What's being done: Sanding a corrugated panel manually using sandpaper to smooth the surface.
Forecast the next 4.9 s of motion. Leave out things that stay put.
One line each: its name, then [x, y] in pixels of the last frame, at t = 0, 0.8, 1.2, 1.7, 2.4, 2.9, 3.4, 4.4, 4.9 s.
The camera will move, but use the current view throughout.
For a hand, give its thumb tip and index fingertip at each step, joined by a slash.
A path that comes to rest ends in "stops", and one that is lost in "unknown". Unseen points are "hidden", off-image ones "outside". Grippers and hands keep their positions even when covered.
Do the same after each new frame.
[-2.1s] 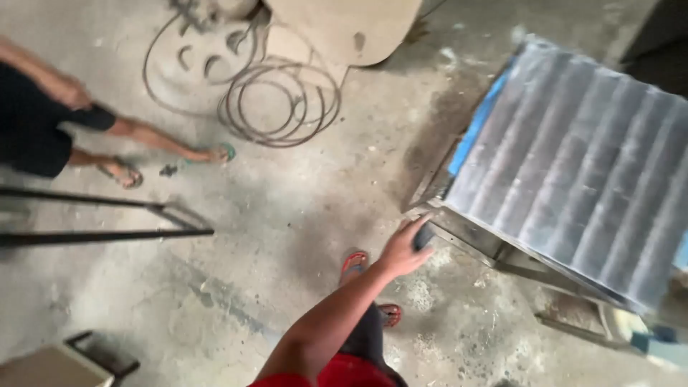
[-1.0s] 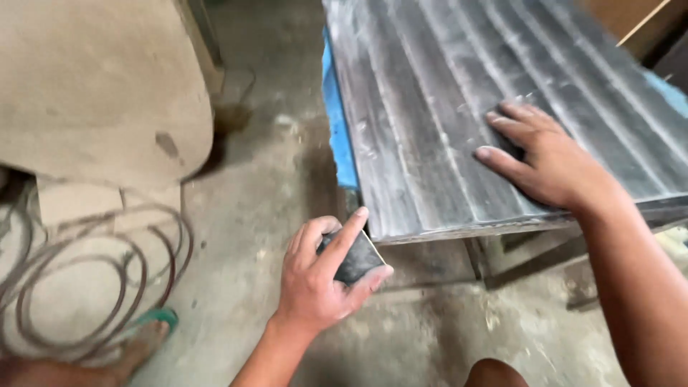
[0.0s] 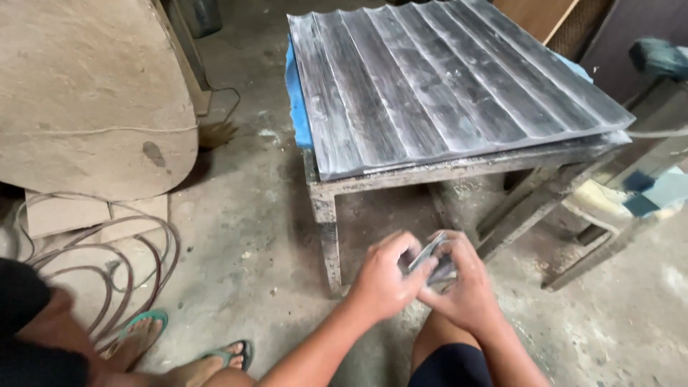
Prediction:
folded gray sandpaper: [430, 258] [387, 342] [388, 334] [383, 335] [380, 333] [382, 328] [422, 179] [398, 169] [392, 174]
left hand: [430, 255]/[414, 259] [378, 216]/[366, 173] [387, 218]/[381, 187] [358, 185]/[351, 145] [356, 178]/[348, 145] [354, 180]/[348, 144] stops
right hand: [420, 278]/[437, 254] [379, 354]/[390, 343] [377, 340]/[383, 340] [374, 348]/[381, 319] [372, 346]/[378, 325] [377, 337]/[380, 316] [420, 189]/[424, 171] [398, 181]/[395, 169] [393, 182]/[388, 171]

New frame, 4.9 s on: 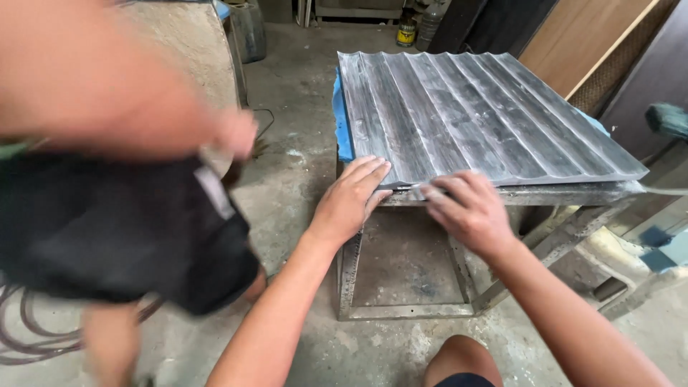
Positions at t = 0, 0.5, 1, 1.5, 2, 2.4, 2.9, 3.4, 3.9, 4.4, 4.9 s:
folded gray sandpaper: [426, 193] [420, 194] [433, 216] [397, 225] [401, 225] [404, 225] [402, 220] [424, 240] [393, 339] [372, 324] [364, 331]
left hand: [388, 192]/[391, 165] [389, 192]/[390, 165] [390, 192]/[389, 164] [392, 195]/[390, 168] [391, 195]/[389, 169] [390, 195]/[388, 168] [391, 195]/[388, 167] [392, 195]/[391, 168] [397, 219]/[410, 191] [379, 349]/[356, 313] [361, 351]/[353, 315]
right hand: [426, 201]/[423, 191] [423, 204]/[421, 192] [426, 211]/[442, 196] [406, 199]/[410, 200] [403, 199]/[402, 202] [402, 200]/[403, 203] [409, 197]/[410, 196] [416, 215]/[415, 209] [389, 317]/[393, 323] [378, 311]/[376, 315] [385, 342]/[383, 335]

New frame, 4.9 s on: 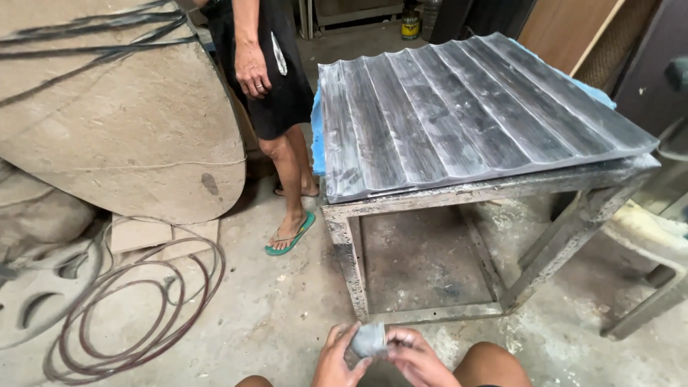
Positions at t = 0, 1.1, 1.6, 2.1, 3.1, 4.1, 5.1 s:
folded gray sandpaper: [369, 340] hidden hidden [394, 336] [421, 204] [415, 203] [407, 202]

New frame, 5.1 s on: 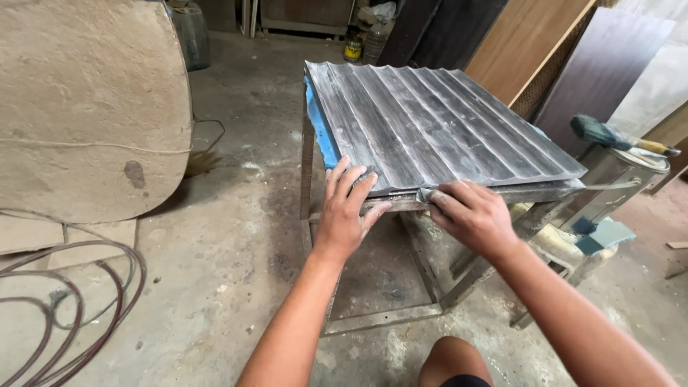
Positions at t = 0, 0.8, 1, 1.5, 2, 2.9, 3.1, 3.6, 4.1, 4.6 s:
folded gray sandpaper: [427, 197] [413, 197] [401, 198] [400, 201] [420, 214] [392, 231] [392, 230] [396, 230] [388, 230] [390, 231]
left hand: [391, 205]/[376, 178] [391, 205]/[375, 177] [389, 205]/[375, 178] [388, 205]/[374, 177] [391, 203]/[373, 176] [378, 214]/[372, 181] stops
right hand: [429, 203]/[431, 201] [422, 202]/[420, 195] [409, 200]/[407, 194] [409, 204]/[406, 199] [408, 221]/[423, 208] [389, 199]/[393, 201] [388, 201]/[391, 200] [389, 200]/[392, 198] [389, 204]/[388, 200] [393, 204]/[390, 202]

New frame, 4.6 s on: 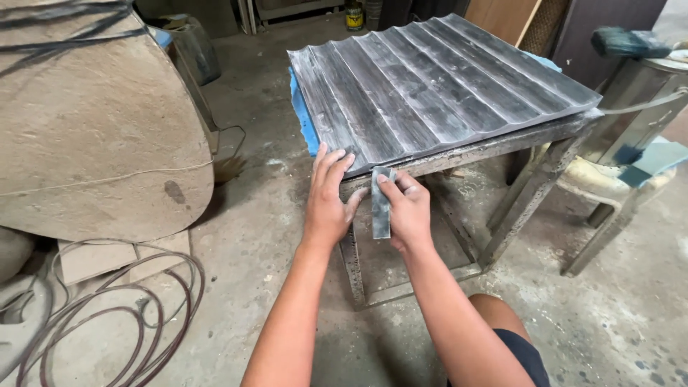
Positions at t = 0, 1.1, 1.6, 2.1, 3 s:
folded gray sandpaper: [382, 203] hidden hidden hidden [385, 176]

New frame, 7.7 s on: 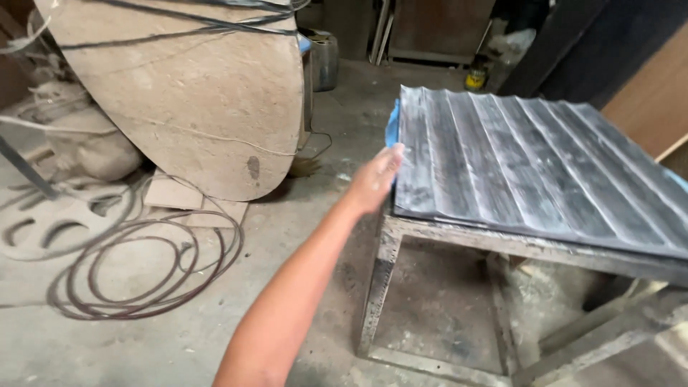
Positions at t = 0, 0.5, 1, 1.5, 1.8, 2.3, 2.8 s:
folded gray sandpaper: hidden hidden outside [638, 290] [684, 277] outside outside
left hand: [397, 157]/[403, 148] [395, 174]/[403, 155] [408, 209]/[410, 202] [453, 240]/[451, 189] [462, 245]/[453, 187] [467, 239]/[452, 180] [457, 239]/[443, 182]

